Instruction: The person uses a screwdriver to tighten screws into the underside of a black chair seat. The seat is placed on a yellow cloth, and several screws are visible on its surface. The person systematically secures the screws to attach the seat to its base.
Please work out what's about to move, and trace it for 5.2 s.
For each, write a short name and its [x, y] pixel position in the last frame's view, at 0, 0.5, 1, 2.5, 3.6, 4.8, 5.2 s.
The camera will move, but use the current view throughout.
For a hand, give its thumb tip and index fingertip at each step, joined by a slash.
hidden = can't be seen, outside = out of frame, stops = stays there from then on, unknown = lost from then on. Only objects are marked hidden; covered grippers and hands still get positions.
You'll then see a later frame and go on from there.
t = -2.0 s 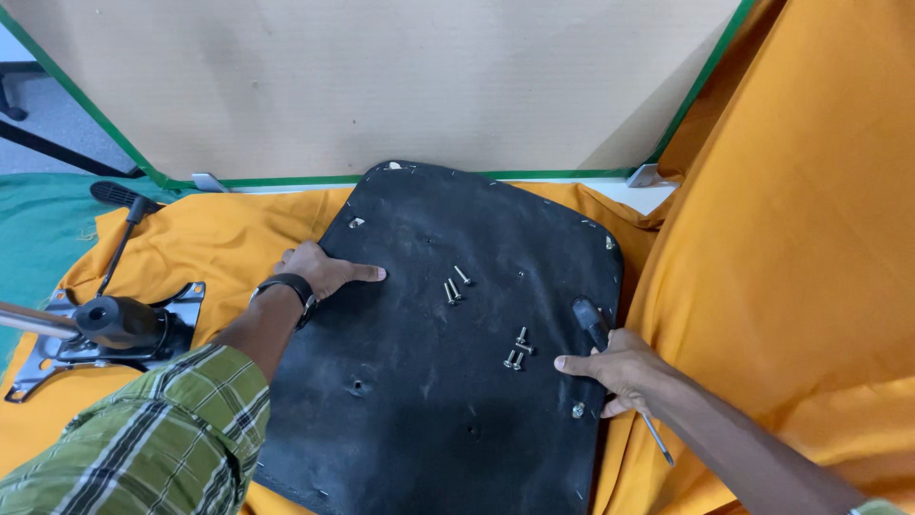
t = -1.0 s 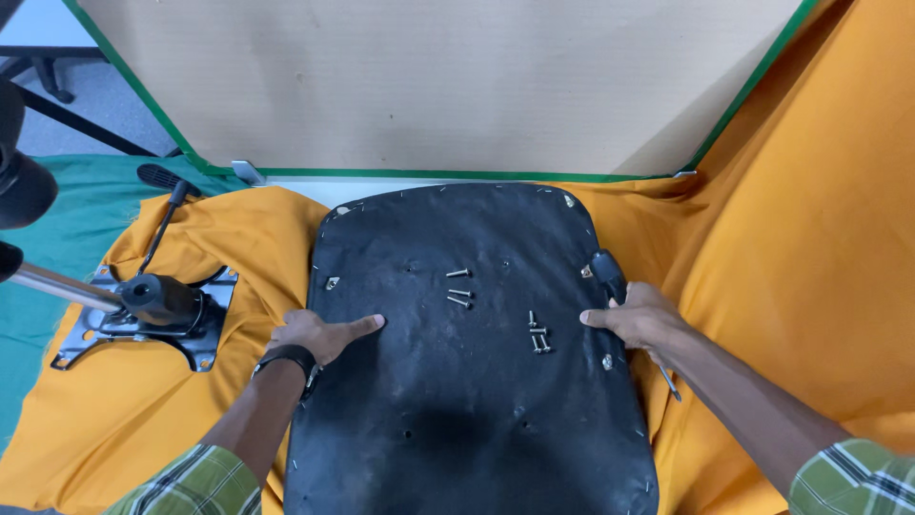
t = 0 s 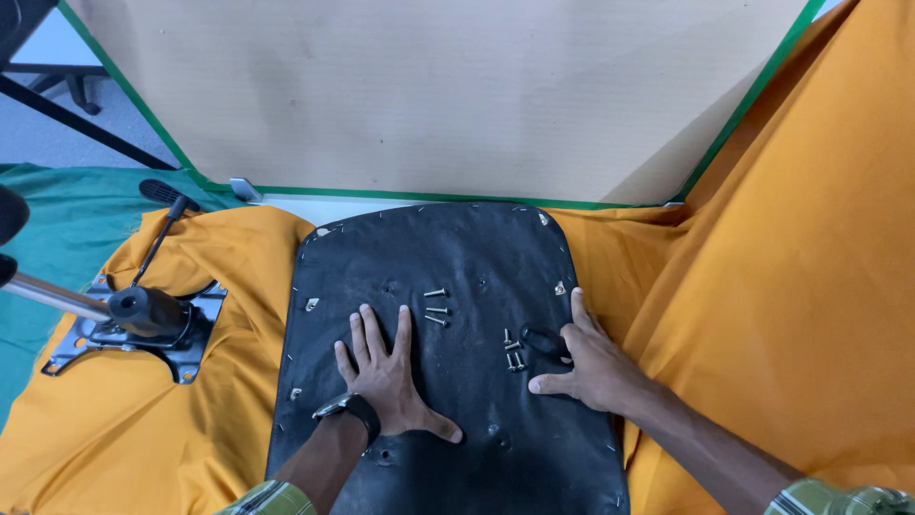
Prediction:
black-handled screwdriver: [569, 356] [563, 355] [559, 353] [552, 347] [588, 290] [578, 300] [577, 312]
left hand: [457, 444]/[398, 306] [452, 441]/[399, 305] [453, 436]/[398, 300] [437, 425]/[389, 291] [529, 403]/[506, 303] [558, 383]/[553, 379] [561, 388]/[550, 387]
right hand: [532, 386]/[568, 345] [528, 386]/[568, 357] [525, 382]/[563, 358] [518, 378]/[558, 357] [574, 285]/[590, 283] [564, 304]/[588, 300] [565, 321]/[573, 305]

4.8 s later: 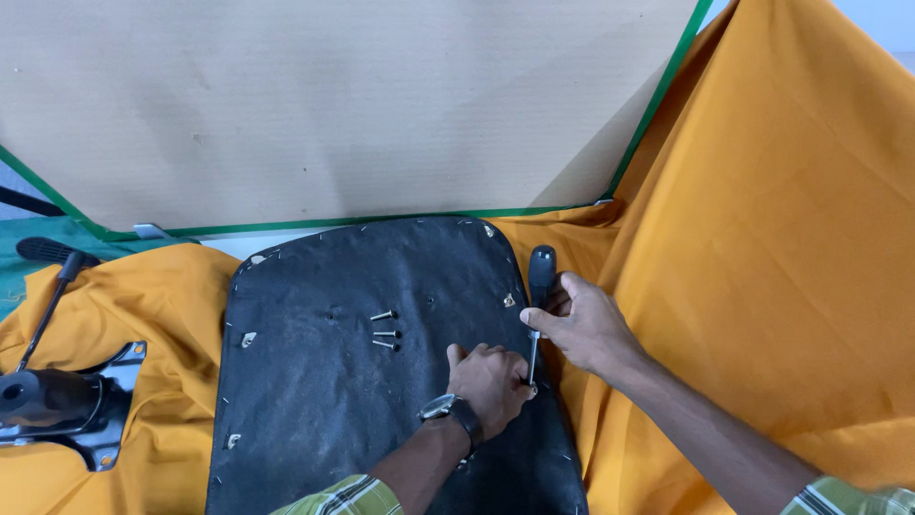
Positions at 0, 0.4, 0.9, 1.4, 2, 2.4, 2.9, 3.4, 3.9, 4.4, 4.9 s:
black-handled screwdriver: [538, 308] [539, 322] [544, 327] [545, 333] [545, 338] [551, 335] [552, 330] [547, 333] [547, 338] [557, 332] [561, 341]
left hand: [529, 394]/[524, 391] [532, 400]/[522, 400] [534, 391]/[526, 387] [537, 395]/[529, 382] [542, 395]/[530, 389] [541, 397]/[528, 389] [539, 399]/[527, 392] [541, 398]/[529, 388] [539, 398]/[529, 387] [538, 398]/[529, 392] [549, 388]/[544, 380]
right hand: [524, 314]/[548, 307] [527, 333]/[533, 314] [537, 340]/[539, 321] [537, 347]/[535, 326] [540, 356]/[530, 333] [540, 354]/[543, 338] [538, 349]/[556, 324] [536, 351]/[539, 328] [536, 357]/[535, 339] [533, 343]/[563, 336] [537, 353]/[566, 340]

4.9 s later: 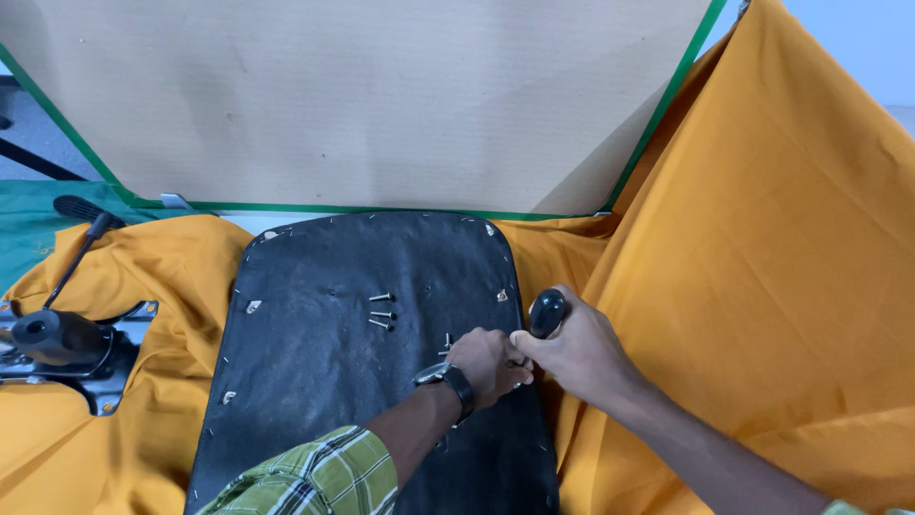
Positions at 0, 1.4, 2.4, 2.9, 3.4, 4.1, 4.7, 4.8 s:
left hand: [529, 376]/[525, 369] [548, 349]/[544, 328] [531, 366]/[535, 335] [549, 360]/[533, 339] [534, 357]/[540, 337] [545, 359]/[516, 336] [548, 356]/[530, 333] [548, 354]/[539, 329]
right hand: [517, 336]/[546, 327] [528, 300]/[579, 310] [540, 327]/[563, 319] [526, 306]/[575, 329] [551, 336]/[532, 307] [525, 314]/[550, 306] [519, 299]/[569, 312] [522, 302]/[561, 307]

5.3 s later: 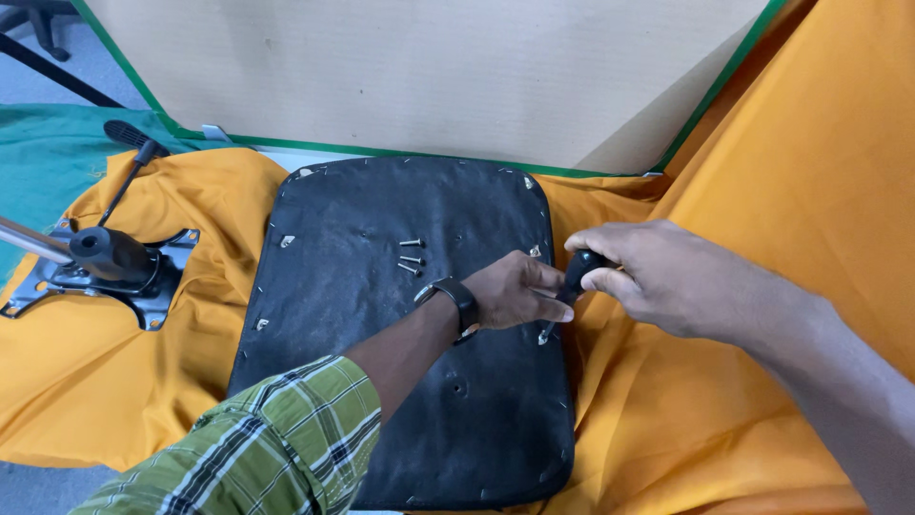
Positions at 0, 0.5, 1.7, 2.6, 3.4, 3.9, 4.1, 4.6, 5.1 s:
left hand: [569, 315]/[577, 302] [563, 309]/[562, 296] [577, 319]/[552, 294] [583, 317]/[556, 297] [566, 333]/[569, 311] [576, 323]/[556, 303] [576, 326]/[557, 305] [565, 325]/[561, 294] [572, 322]/[550, 302]
right hand: [577, 284]/[577, 267] [571, 265]/[604, 271] [579, 272]/[570, 248] [571, 260]/[617, 256] [560, 306]/[566, 271] [555, 283]/[607, 282] [556, 283]/[617, 299] [573, 301]/[563, 261] [544, 289]/[611, 294]

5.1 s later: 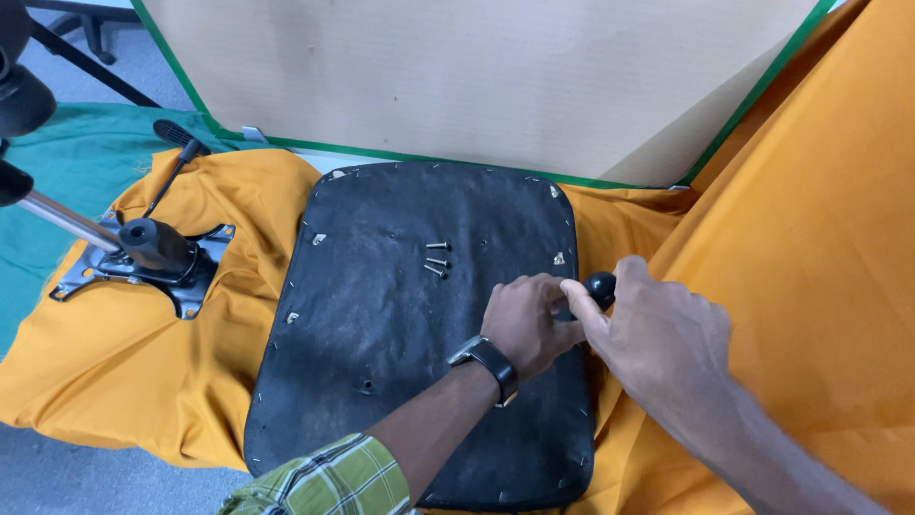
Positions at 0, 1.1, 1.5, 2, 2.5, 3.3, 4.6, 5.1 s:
black-handled screwdriver: [585, 303] [600, 297] [606, 298] [607, 304] [595, 307] [601, 311] [595, 302] [600, 300]
left hand: [591, 325]/[568, 305] [604, 327]/[589, 305] [600, 320]/[592, 311] [585, 310]/[597, 302] [590, 328]/[586, 309] [592, 333]/[590, 310] [591, 331]/[583, 311] [601, 333]/[577, 307]
right hand: [565, 291]/[632, 299] [592, 281]/[641, 288] [610, 283]/[654, 291] [611, 286]/[646, 287] [594, 283]/[636, 299] [597, 268]/[645, 287] [594, 300]/[615, 265] [612, 286]/[641, 288]

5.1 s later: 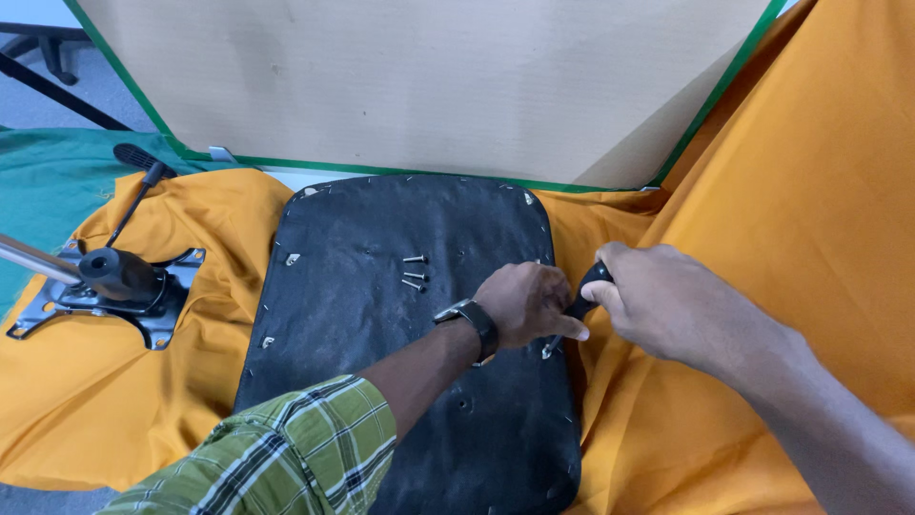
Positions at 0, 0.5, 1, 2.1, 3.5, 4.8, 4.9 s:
black-handled screwdriver: [580, 305] [577, 309] [580, 301] [581, 308] [576, 301] [560, 298] [559, 296]
left hand: [583, 337]/[559, 311] [586, 335]/[563, 313] [573, 325]/[568, 298] [589, 331]/[567, 308] [574, 329]/[559, 315] stops
right hand: [590, 291]/[619, 290] [583, 264]/[618, 300] [588, 289]/[573, 256] [588, 279]/[625, 302] [577, 276]/[613, 278] [564, 288]/[565, 269] [561, 284]/[567, 269]

